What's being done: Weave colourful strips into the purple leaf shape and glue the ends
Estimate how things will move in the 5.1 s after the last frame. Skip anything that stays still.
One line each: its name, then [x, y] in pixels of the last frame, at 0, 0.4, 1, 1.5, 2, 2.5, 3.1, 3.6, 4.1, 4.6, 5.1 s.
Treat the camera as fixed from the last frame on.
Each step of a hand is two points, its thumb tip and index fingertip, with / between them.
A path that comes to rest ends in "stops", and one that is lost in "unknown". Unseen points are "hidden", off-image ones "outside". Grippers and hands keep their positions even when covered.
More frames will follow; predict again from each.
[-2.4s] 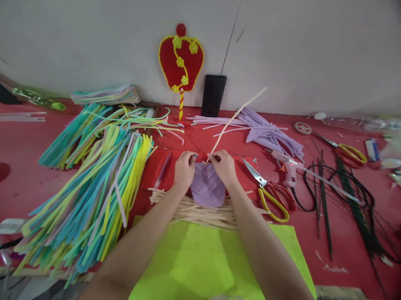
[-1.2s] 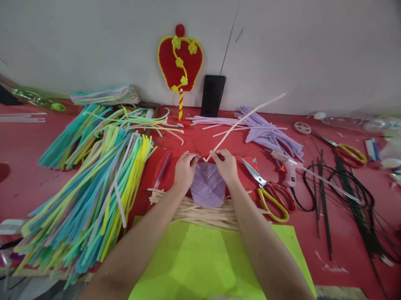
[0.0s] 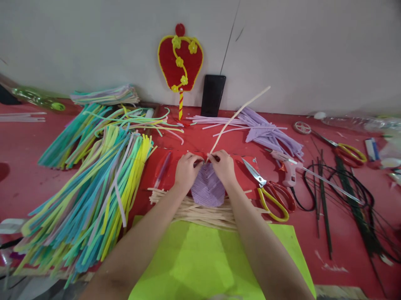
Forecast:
long beige pipe cleaner: [236, 115] [226, 114] [262, 120] [247, 141] [252, 144] [270, 66] [348, 141] [337, 151] [304, 166] [282, 167] [277, 163]
yellow and red handled scissors: [264, 185] [264, 185] [264, 185] [264, 185] [269, 183] [241, 168] [236, 176] [236, 179] [231, 182] stops
left hand: [201, 163]/[204, 160] [200, 162]/[203, 161] [205, 161]/[205, 160] [199, 157]/[201, 158] [196, 151]/[197, 152] [190, 127]/[192, 129] [218, 144]/[220, 146] [215, 149]/[217, 152] [210, 151]/[214, 155] [209, 151]/[213, 153] [207, 152]/[211, 155]
right hand: [209, 154]/[209, 159] [209, 154]/[210, 159] [215, 151]/[214, 157] [265, 180]/[263, 179] [271, 189]/[279, 190] [217, 179]/[225, 175] [224, 185]/[228, 184] [223, 187]/[231, 190] [219, 189]/[229, 193] stops

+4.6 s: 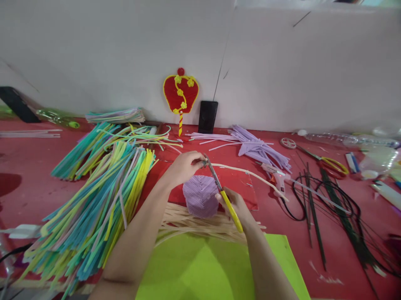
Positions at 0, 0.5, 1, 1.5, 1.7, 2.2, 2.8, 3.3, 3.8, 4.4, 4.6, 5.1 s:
long beige pipe cleaner: [252, 173] [249, 171] [244, 182] stops
yellow and red handled scissors: [221, 190] [220, 189] [221, 188] [235, 180] [242, 180] [243, 182] [232, 184] [237, 180] [229, 183] [226, 184] stops
small beige pipe cleaner piece: hidden hidden [205, 164] [214, 168] [224, 179] [225, 182] [220, 186] [203, 170] [201, 175] stops
left hand: [204, 163]/[207, 165] [203, 164]/[206, 166] [203, 165]/[205, 167] [213, 169]/[213, 170] [222, 180]/[222, 181] [223, 182]/[224, 182] [218, 185]/[218, 185] [201, 169]/[200, 169] [199, 174]/[198, 173] [200, 171]/[200, 170] [202, 173]/[201, 173] [201, 175]/[200, 174]
right hand: [213, 197]/[222, 202] [211, 197]/[220, 202] [213, 196]/[223, 203] [224, 186]/[228, 185] [229, 184]/[232, 180] [227, 184]/[233, 182] [221, 187]/[226, 185] [223, 184]/[229, 183] [220, 186]/[224, 184] [217, 187]/[222, 184] stops

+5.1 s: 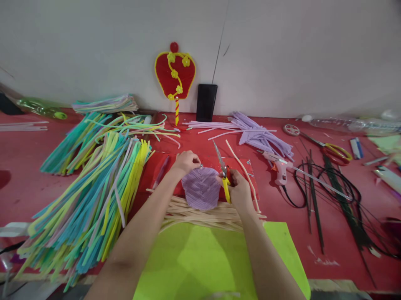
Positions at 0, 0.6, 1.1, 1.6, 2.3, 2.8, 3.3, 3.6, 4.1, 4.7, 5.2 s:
purple woven leaf: [201, 187] [201, 187] [201, 188] [205, 179] [211, 179] [212, 179] [206, 180] stops
yellow and red handled scissors: [225, 174] [226, 173] [242, 169] [244, 170] [242, 168] [239, 170] [243, 170] [244, 171] [241, 173] [234, 178] [234, 178]
bunch of beige pipe cleaners: [203, 216] [203, 216] [203, 216] [203, 216] [203, 216] [203, 216] [195, 209] [193, 210] [203, 215] stops
left hand: [200, 165]/[199, 165] [196, 162]/[196, 161] [193, 172]/[193, 168] [197, 162]/[196, 158] [196, 166]/[200, 158] [194, 170]/[206, 153] [221, 203]/[224, 206] [216, 208]/[218, 210] [193, 159]/[198, 153] [191, 160]/[196, 158] [191, 160]/[196, 158]
right hand: [216, 179]/[220, 173] [218, 177]/[223, 174] [229, 172]/[234, 172] [230, 172]/[235, 172] [237, 176]/[239, 175] [235, 179]/[238, 179] [237, 178]/[240, 178] [238, 178]/[241, 177] [238, 178]/[242, 177] [249, 178]/[248, 182] [279, 168]/[284, 171]

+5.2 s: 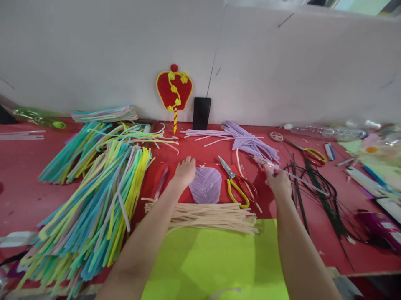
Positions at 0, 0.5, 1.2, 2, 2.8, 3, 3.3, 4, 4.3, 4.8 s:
pink hot glue gun: [269, 166] [277, 165] [241, 158] [228, 164] [224, 163] [225, 163] [226, 163] [227, 163] [228, 163] [232, 163]
left hand: [191, 165]/[194, 164] [189, 165]/[195, 164] [196, 162]/[200, 162] [198, 165]/[198, 164] stops
right hand: [269, 170]/[273, 173] [277, 170]/[283, 172] [233, 166]/[246, 164] [225, 172]/[234, 166] [223, 173]/[229, 165] [223, 174]/[230, 166] [225, 174]/[231, 166] [226, 172]/[232, 166] [226, 172]/[234, 166] [229, 172]/[238, 166]

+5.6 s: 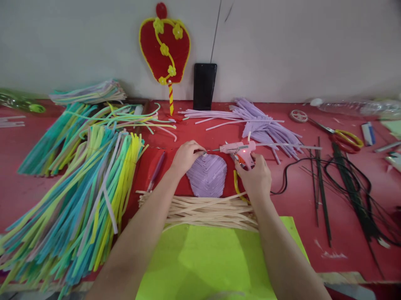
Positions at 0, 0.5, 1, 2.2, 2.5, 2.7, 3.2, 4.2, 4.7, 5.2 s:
pink hot glue gun: [242, 151] [242, 151] [242, 150] [243, 150] [242, 151] [242, 151] [241, 150] [273, 149] [270, 153] [266, 158]
left hand: [203, 153]/[206, 153] [200, 152]/[203, 150] [202, 154]/[204, 153] [203, 154]/[205, 153] [203, 154]/[205, 153] [201, 149]/[203, 150] [198, 141]/[201, 146] [200, 145]/[203, 145] [196, 143]/[200, 144] [198, 148]/[200, 150]
right hand: [237, 161]/[249, 155] [237, 162]/[249, 154] [237, 161]/[249, 155] [237, 162]/[249, 155] [237, 162]/[249, 155] [237, 162]/[249, 155] [235, 160]/[248, 154] [263, 157]/[277, 154] unknown

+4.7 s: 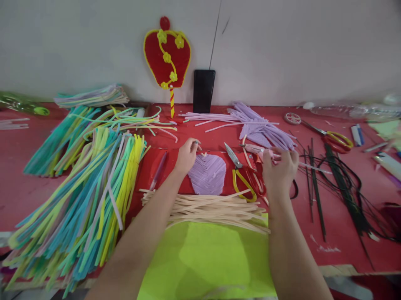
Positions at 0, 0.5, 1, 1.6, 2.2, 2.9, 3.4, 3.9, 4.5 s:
left hand: [197, 144]/[201, 145] [198, 149]/[201, 150] [201, 153]/[201, 152] stops

